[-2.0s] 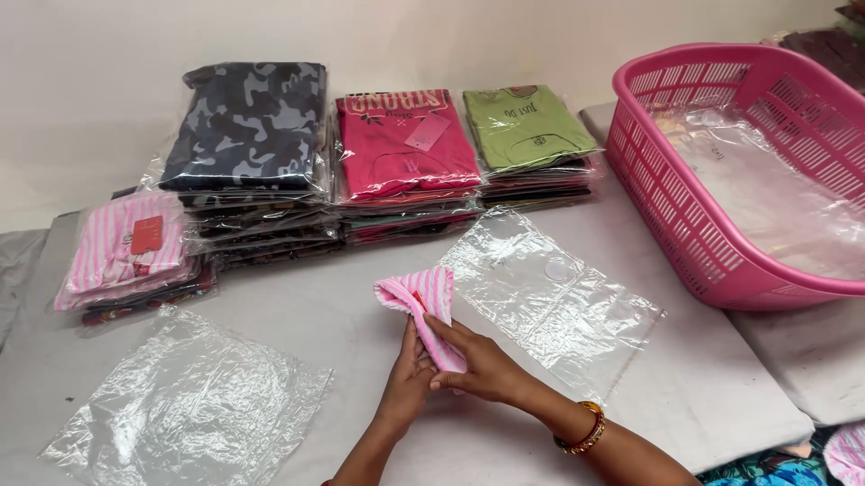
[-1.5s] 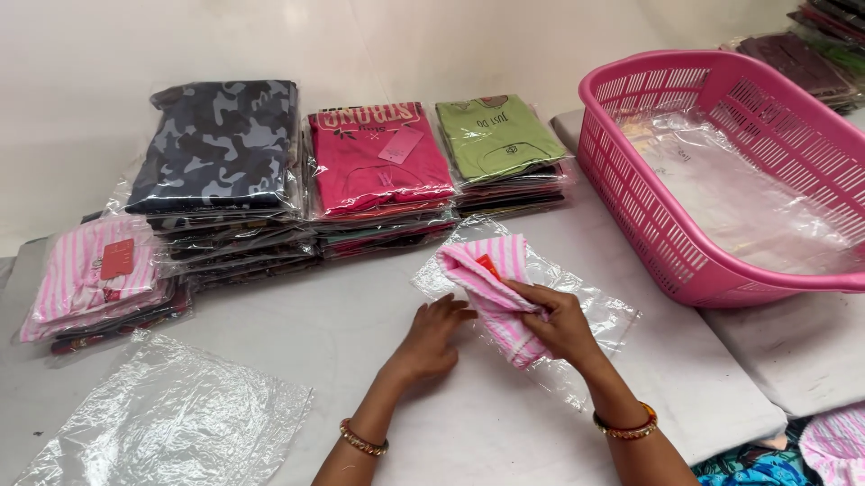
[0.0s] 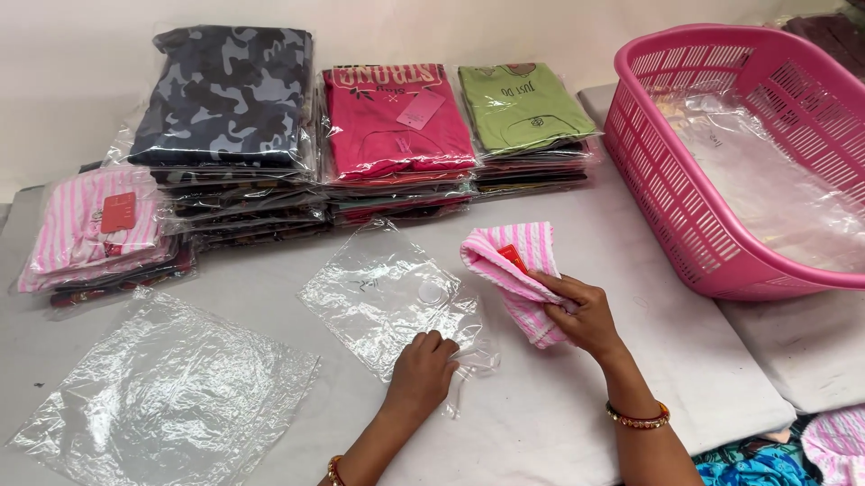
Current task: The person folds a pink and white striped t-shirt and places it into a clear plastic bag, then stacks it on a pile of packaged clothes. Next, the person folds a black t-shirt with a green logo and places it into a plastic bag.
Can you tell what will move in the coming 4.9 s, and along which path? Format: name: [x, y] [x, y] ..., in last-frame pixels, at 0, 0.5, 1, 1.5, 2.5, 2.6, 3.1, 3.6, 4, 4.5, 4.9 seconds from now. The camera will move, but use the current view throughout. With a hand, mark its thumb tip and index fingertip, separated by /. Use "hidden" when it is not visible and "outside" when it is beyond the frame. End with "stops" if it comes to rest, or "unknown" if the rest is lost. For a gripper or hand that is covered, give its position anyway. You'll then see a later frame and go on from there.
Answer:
pink and white striped shirt: [518, 277] [523, 263] [471, 335] [480, 367] [432, 338] [426, 337] [439, 348] [437, 350] [431, 353] [425, 343] [425, 341]
clear plastic bag: [395, 308] [411, 320] [370, 307] [394, 304] [374, 309] [367, 312] [395, 327] [395, 328] [387, 319] stops
left hand: [456, 366]/[455, 351] [451, 375]/[463, 358] [435, 366]/[441, 334] [440, 372]/[459, 321] [457, 393]/[486, 341] [457, 391]/[485, 339] [453, 375]/[464, 328] [452, 376]/[465, 331] [458, 379]/[473, 335] [450, 375]/[466, 337] [448, 376]/[465, 335]
right hand: [547, 305]/[533, 270] [552, 300]/[538, 269] [520, 362]/[497, 344] [521, 391]/[489, 375] [492, 360]/[487, 353] [481, 352]/[455, 325] [479, 444]/[457, 402] [460, 362]/[450, 326] [444, 381]/[418, 345] [468, 387]/[455, 374] [483, 392]/[457, 370]

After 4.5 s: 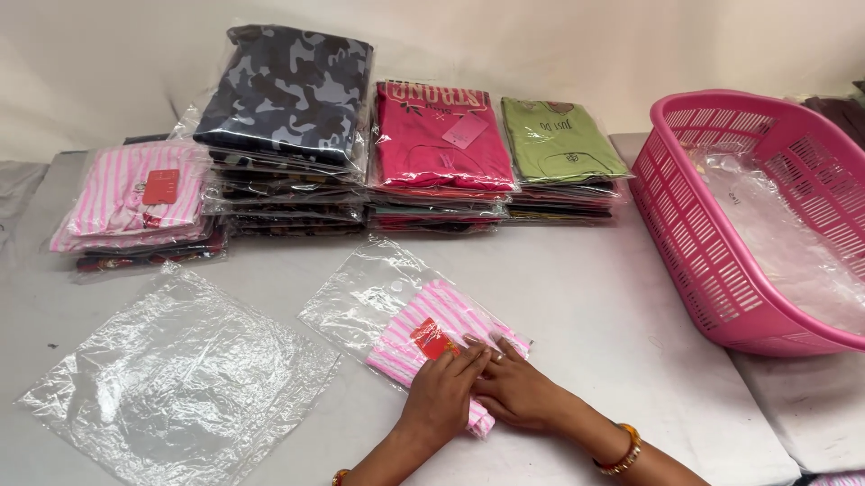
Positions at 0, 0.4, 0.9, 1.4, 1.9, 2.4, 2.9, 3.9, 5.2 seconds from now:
pink and white striped shirt: [443, 351] [444, 348] [405, 319] [409, 320] [403, 317] [396, 313] [399, 316] [399, 306] [429, 319]
clear plastic bag: [406, 321] [410, 322] [412, 327] [418, 329] [418, 329] [420, 335] [417, 335] [416, 345] [429, 327]
left hand: [463, 386]/[483, 349] [462, 386]/[483, 347] [461, 389]/[488, 348] [478, 408]/[507, 364] [479, 411]/[523, 380] [491, 414]/[525, 388] [474, 417]/[505, 395] [380, 392]/[335, 345] [361, 378]/[369, 370]
right hand: [477, 400]/[464, 386] [491, 407]/[468, 383] [429, 372]/[398, 345] [438, 359]/[422, 328] [406, 363]/[384, 325] [409, 351]/[385, 322] [506, 378]/[487, 354] [466, 334]/[453, 305] [499, 333]/[499, 331]

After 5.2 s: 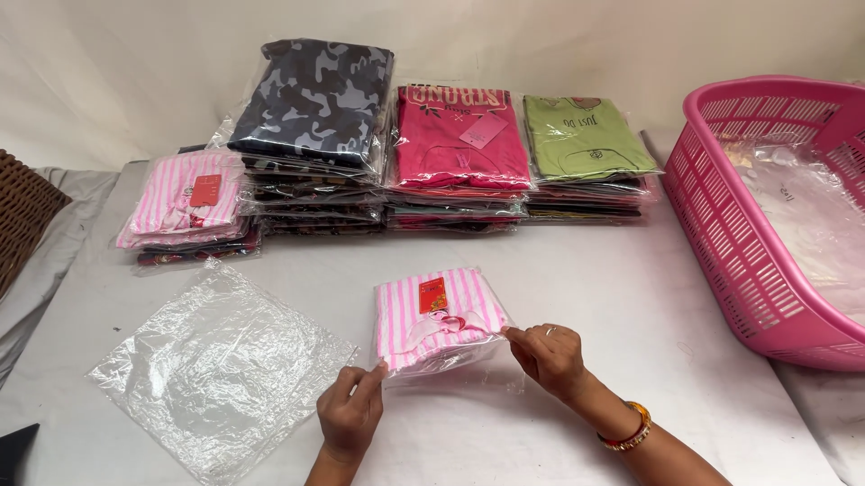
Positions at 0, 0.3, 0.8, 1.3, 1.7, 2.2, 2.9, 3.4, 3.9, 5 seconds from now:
pink and white striped shirt: [438, 319] [435, 329] [431, 314] [438, 307] [439, 312] [450, 319] [451, 318] [449, 324] [454, 324] [440, 296]
clear plastic bag: [441, 327] [441, 342] [438, 333] [443, 324] [440, 318] [450, 326] [451, 324] [450, 331] [455, 328] [443, 297]
left hand: [375, 372]/[381, 366] [392, 412]/[387, 370] [389, 399]/[386, 366] [383, 358]/[375, 337] [393, 361]/[417, 369] [401, 354]/[403, 347] [410, 359]/[410, 344] [417, 418]/[408, 361] [401, 400]/[404, 393] [366, 346]/[363, 316]
right hand: [510, 336]/[509, 333] [512, 372]/[506, 356] [504, 367]/[501, 330] [513, 330]/[509, 312] [508, 341]/[501, 322] [511, 364]/[509, 336] [515, 355]/[513, 335] [512, 401]/[501, 350] [522, 386]/[521, 380] [493, 327]/[506, 272]

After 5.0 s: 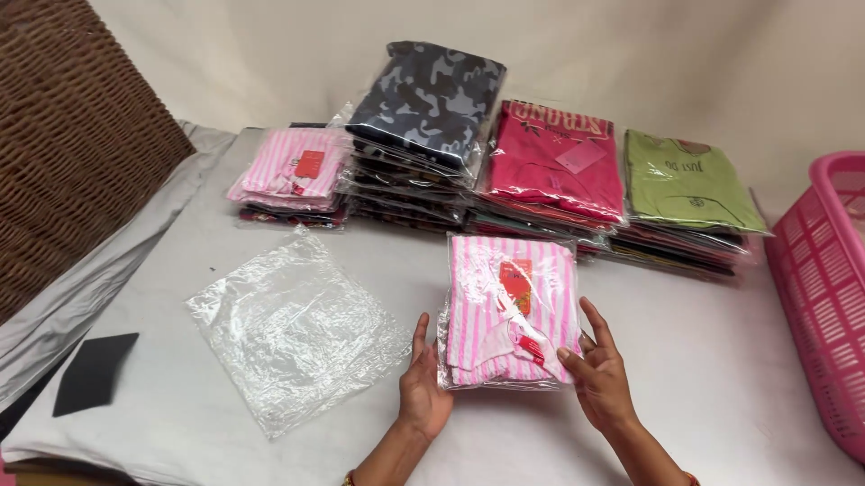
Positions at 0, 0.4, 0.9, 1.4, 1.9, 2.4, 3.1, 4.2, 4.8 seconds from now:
pink and white striped shirt: [510, 311] [423, 267] [206, 204] [279, 158] [278, 159] [277, 154] [278, 154] [298, 147] [298, 147]
clear plastic bag: [510, 312] [423, 269] [205, 205] [279, 160] [278, 160] [277, 155] [278, 155] [298, 148] [298, 148]
left hand: [429, 344]/[426, 315] [361, 373]/[397, 336] [218, 235]/[187, 232] [288, 175]/[260, 186] [278, 176]/[236, 190] [326, 163]/[303, 142] [275, 181]/[232, 210] [116, 203]/[74, 202] unknown
right hand: [557, 352]/[577, 299] [469, 316]/[498, 261] [416, 351]/[415, 301] [416, 353]/[411, 321] [423, 355]/[411, 323] [420, 350]/[411, 320] [415, 351]/[404, 323] [425, 349]/[411, 319] [430, 369]/[413, 337]

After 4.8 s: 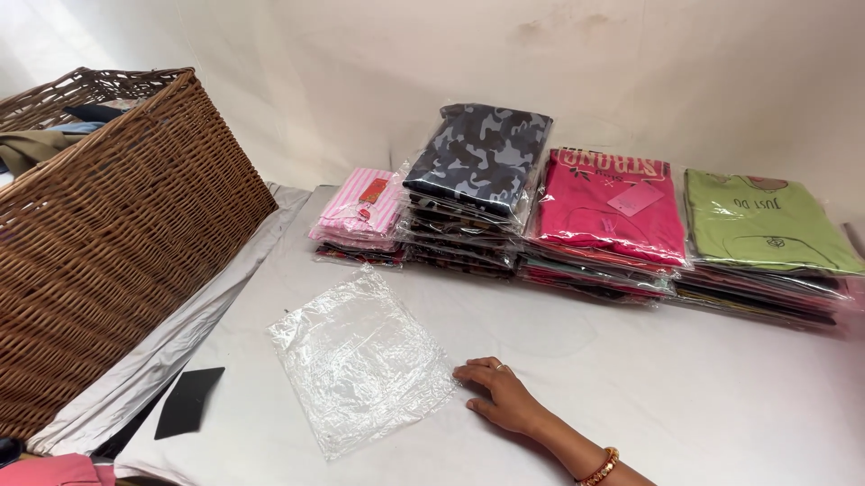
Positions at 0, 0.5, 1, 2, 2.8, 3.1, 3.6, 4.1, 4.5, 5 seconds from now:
pink and white striped shirt: hidden [279, 349] [547, 361] [555, 365] [564, 378] [566, 373] [564, 370] [562, 377] [572, 380] [563, 380]
right hand: [468, 407]/[454, 374] [498, 378]/[488, 353] [705, 368]/[717, 338] [700, 409]/[714, 358] [744, 470]/[699, 426] [727, 440]/[710, 429] [714, 431]/[737, 448] [632, 368]/[624, 334] [633, 351]/[631, 340] [702, 352]/[697, 335]

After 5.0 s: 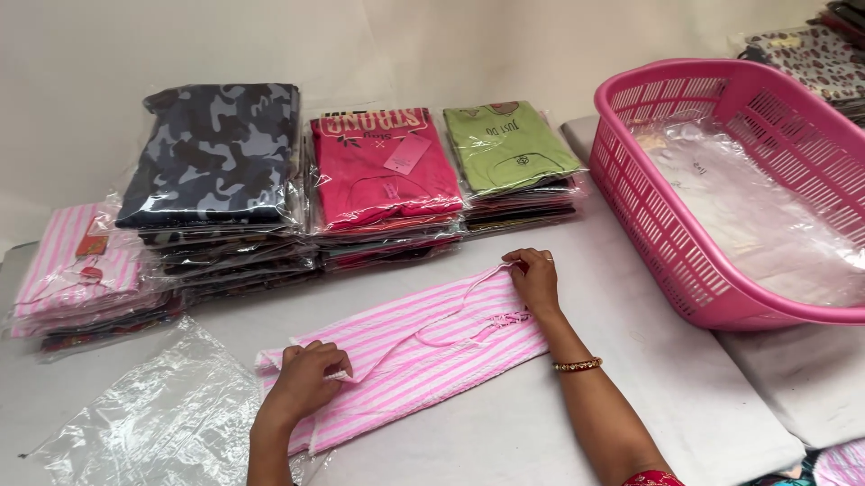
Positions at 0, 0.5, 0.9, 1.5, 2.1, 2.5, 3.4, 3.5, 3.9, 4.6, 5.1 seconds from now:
pink and white striped shirt: [412, 351] [416, 350] [412, 353] [420, 346] [412, 351] [405, 351] [415, 347] [412, 347] [407, 349] [419, 341] [429, 339]
left hand: [339, 384]/[345, 376] [358, 391]/[355, 378] [373, 340]/[368, 319] [328, 337]/[305, 304] [395, 367]/[373, 318] [381, 363]/[364, 318] [344, 452]/[339, 396] [340, 446]/[338, 410] [289, 419]/[280, 398] [288, 389]/[229, 353] [310, 396]/[288, 347]
right hand: [513, 270]/[505, 257] [523, 267]/[514, 265] [432, 322]/[421, 290] [426, 338]/[414, 300] [422, 339]/[413, 300] [490, 293]/[485, 268] [557, 342]/[554, 332] [556, 345]/[554, 334] [538, 341]/[532, 309] [286, 346]/[258, 330] [320, 336]/[307, 337]

